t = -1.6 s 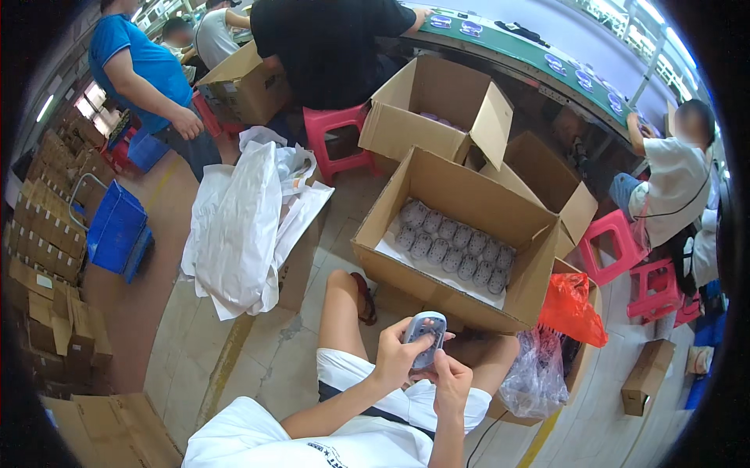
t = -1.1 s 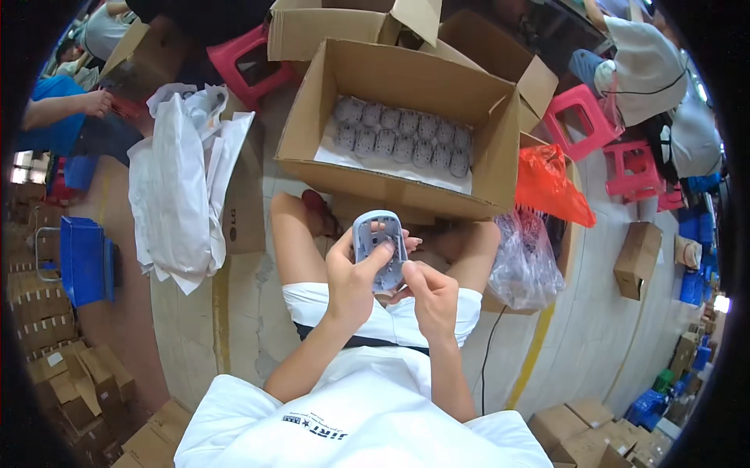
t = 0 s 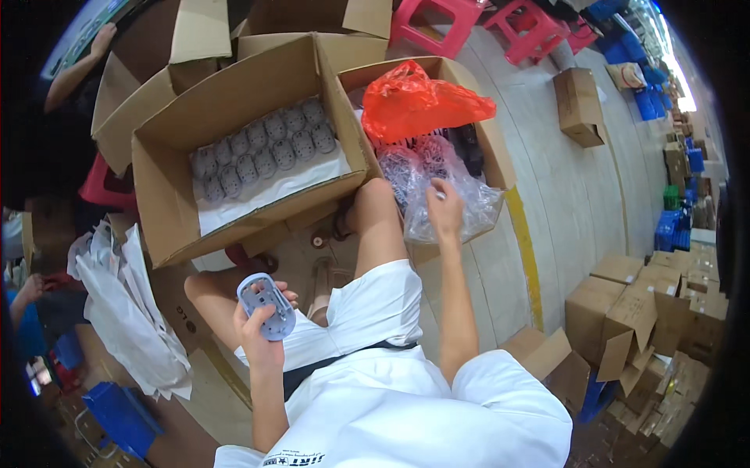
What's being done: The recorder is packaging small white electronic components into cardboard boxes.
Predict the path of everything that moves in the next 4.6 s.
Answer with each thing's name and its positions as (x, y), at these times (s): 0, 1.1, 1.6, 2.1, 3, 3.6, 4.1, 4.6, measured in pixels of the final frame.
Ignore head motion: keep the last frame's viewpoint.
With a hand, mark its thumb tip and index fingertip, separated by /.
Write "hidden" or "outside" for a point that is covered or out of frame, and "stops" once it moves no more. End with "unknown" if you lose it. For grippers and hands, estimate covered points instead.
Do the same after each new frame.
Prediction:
pale blue plastic mouse shell: (266, 307) (388, 251) (438, 202) (426, 211) (427, 203) (422, 204) (418, 205) (418, 219)
clear plastic bag of small parts: (443, 193) (442, 187) (437, 174) (435, 179) (435, 178) (435, 174) (430, 176) (426, 180)
left hand: (268, 311)/(262, 282) (384, 260)/(397, 241) (422, 221)/(430, 209) (418, 226)/(421, 212) (414, 210)/(419, 195) (408, 202)/(406, 196) (408, 208)/(406, 207) (414, 224)/(412, 219)
right hand: (422, 191)/(422, 186) (449, 173)/(445, 170) (438, 169)/(443, 155) (430, 172)/(430, 151) (424, 175)/(427, 157) (416, 165)/(420, 152) (426, 165)/(429, 164) (421, 155)/(420, 153)

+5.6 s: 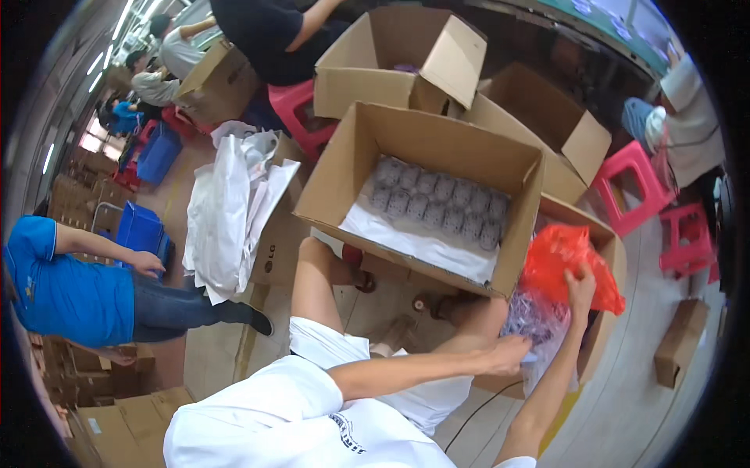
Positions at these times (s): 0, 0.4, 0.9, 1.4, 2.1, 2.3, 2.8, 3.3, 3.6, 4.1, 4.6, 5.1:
pale blue plastic mouse shell: (469, 357) (449, 356) (412, 359) (399, 342) (324, 204) (315, 196) (264, 179) (354, 180) (440, 186) (592, 212) (423, 277) (437, 242)
large open cardboard box of mouse shells: (428, 199) (428, 199) (428, 199) (428, 199) (443, 201) (441, 201) (434, 189) (526, 215) (598, 244) (596, 334) (612, 318) (612, 318)
red plastic bag: (568, 267) (563, 270) (568, 275) (569, 271) (584, 301) (584, 301) (584, 301) (584, 301) hidden hidden hidden hidden
left hand: (516, 364)/(522, 352) (445, 368)/(457, 362) (407, 365)/(422, 355) (398, 353)/(410, 337) (323, 207)/(325, 206) (315, 197)/(316, 198) (266, 179)/(269, 180) (272, 175)/(282, 172) (424, 189)/(429, 185) (596, 224)/(592, 217) (426, 276)/(425, 270) (414, 259)/(412, 249)
right hand: (569, 275)/(578, 268) (524, 321)/(524, 306) (537, 283)/(530, 280) (561, 238)/(558, 237) (536, 262)/(540, 260) (541, 258)/(543, 254) (570, 227)/(569, 221) (699, 256)/(693, 249) (704, 344)/(703, 331) (641, 433)/(659, 427) (431, 291)/(451, 272) (434, 245)/(446, 241)

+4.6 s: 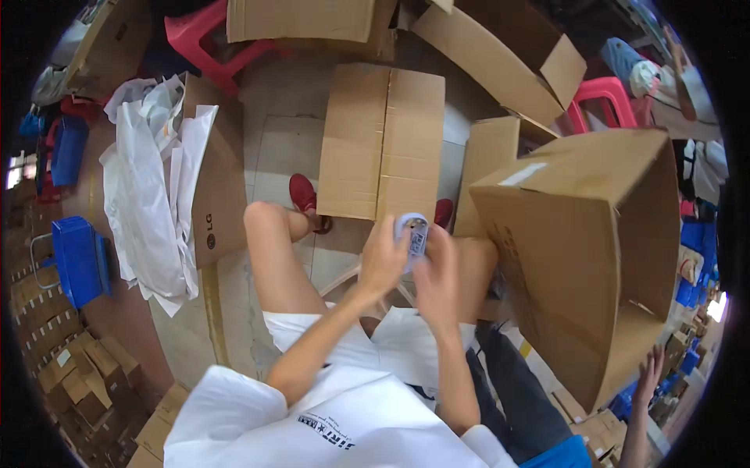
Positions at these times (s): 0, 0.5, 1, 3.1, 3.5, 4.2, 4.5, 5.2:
pale blue plastic mouse shell: (411, 240) (398, 168) (429, 158) (469, 164) (412, 139) (501, 163) (608, 178) hidden
clear plastic bag of gray components: hidden hidden (404, 137) (373, 132) (386, 135) (467, 150) (544, 131) (659, 218)
left hand: (412, 235)/(408, 225) (375, 191)/(370, 180) (364, 186)/(360, 179) (356, 126)/(355, 113) (364, 143)/(379, 128) (415, 157)/(438, 145) (463, 144)/(482, 129) (649, 248)/(639, 205)
right hand: (431, 265)/(449, 235) (395, 172)/(408, 165) (425, 166)/(434, 153) (471, 160)/(476, 152) (407, 151)/(405, 131) (529, 193)/(534, 142) (648, 143)/(658, 121) (691, 252)/(668, 187)

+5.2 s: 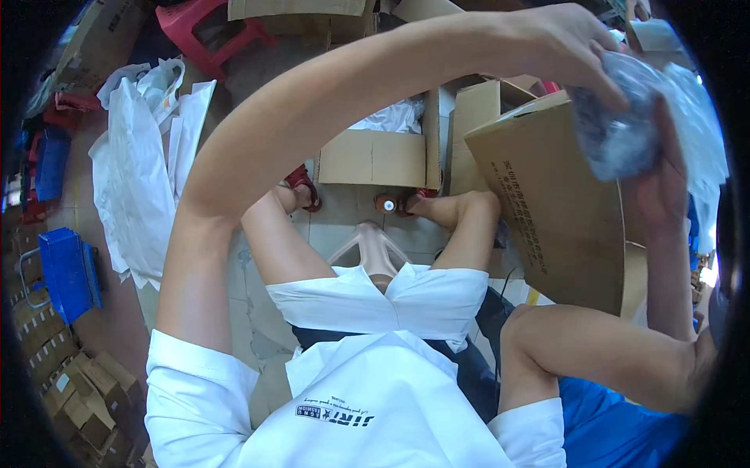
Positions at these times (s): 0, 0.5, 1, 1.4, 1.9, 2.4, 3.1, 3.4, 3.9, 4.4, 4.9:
pale blue plastic mouse shell: hidden hidden (668, 413) (653, 312) (632, 322) hidden hidden hidden (489, 226) (481, 266) (477, 251)
large open cardboard box of mouse shells: (557, 199) (557, 199) (557, 199) (584, 190) (584, 190) (503, 79) (380, 83) stops
small cardboard box with flaps: (377, 131) (386, 114) (371, 114) (376, 175) stops
left hand: (625, 101)/(611, 93) (329, 103)/(317, 111) (389, 149)/(369, 150) (452, 70)/(436, 80) (588, 80)/(576, 70) outside (240, 85)/(232, 94) (250, 99)/(241, 110) (459, 218)/(455, 198) (479, 289)/(472, 247) (473, 277)/(476, 233)

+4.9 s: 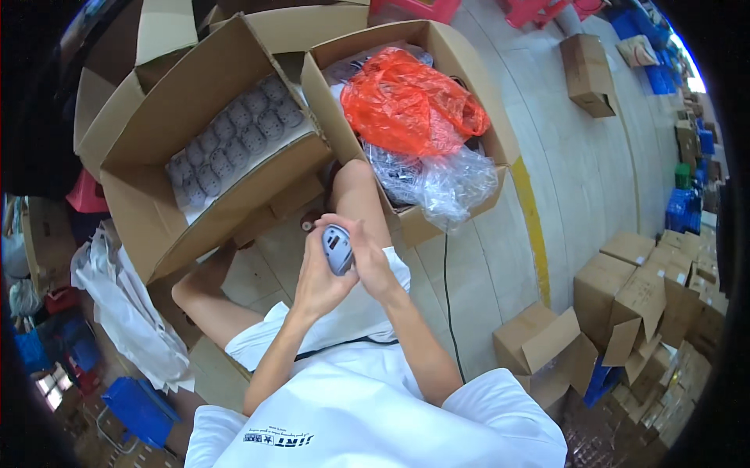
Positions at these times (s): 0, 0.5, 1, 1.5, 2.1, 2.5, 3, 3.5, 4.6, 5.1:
pale blue plastic mouse shell: (337, 249) (332, 268) (324, 262) (321, 246) (327, 241) (321, 242) (306, 269) (307, 290) (198, 331) (213, 343)
red plastic bag: (410, 103) (410, 97) (407, 95) (409, 94) (406, 106) (400, 108) (402, 103) (406, 99) (323, 142) (323, 142)
left hand: (356, 272)/(334, 228) (332, 289)/(356, 244) (327, 283)/(344, 243) (325, 261)/(341, 222) (331, 260)/(345, 222) (326, 261)/(340, 225) (311, 287)/(326, 246) (311, 303)/(319, 268) (210, 332)/(195, 307) (223, 345)/(208, 316)
right hand: (353, 218)/(328, 220) (413, 110)/(430, 96) (403, 89)/(414, 76) (381, 108)/(374, 106) (384, 95)/(385, 87) (382, 101)/(384, 103) (409, 96)/(411, 97) (378, 76)/(380, 76) (229, 326)/(219, 317) (245, 344)/(235, 338)

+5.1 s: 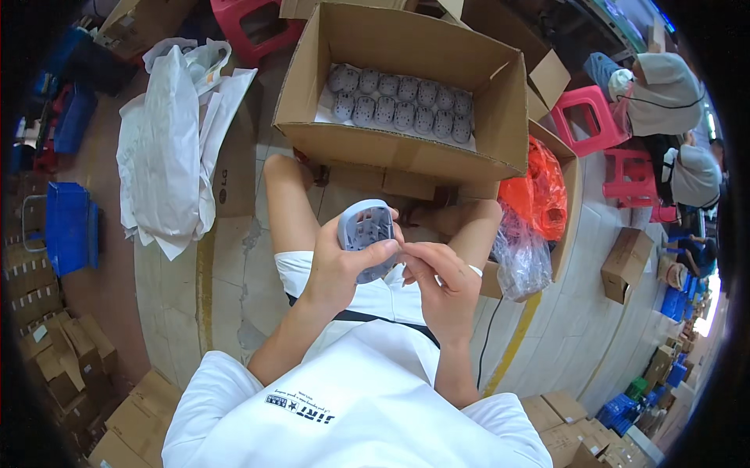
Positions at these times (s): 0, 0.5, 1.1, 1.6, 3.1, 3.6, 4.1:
pale blue plastic mouse shell: (369, 240) (401, 234) (420, 243) (428, 246) (427, 253) (419, 252) (389, 233)
tiny clear plastic insert: (400, 248) (418, 245) (422, 252) hidden hidden hidden hidden
left hand: (392, 249)/(390, 213) (372, 209)/(403, 205) (399, 234)/(423, 220) (414, 249)/(427, 225) (414, 263)/(416, 231) (410, 259)/(412, 231) (388, 231)/(390, 209)
right hand: (405, 264)/(403, 252) (431, 252)/(429, 255) (432, 255)/(435, 256) (425, 256)/(430, 256) (425, 259)/(436, 235) (424, 259)/(433, 236) (524, 229)/(518, 227)

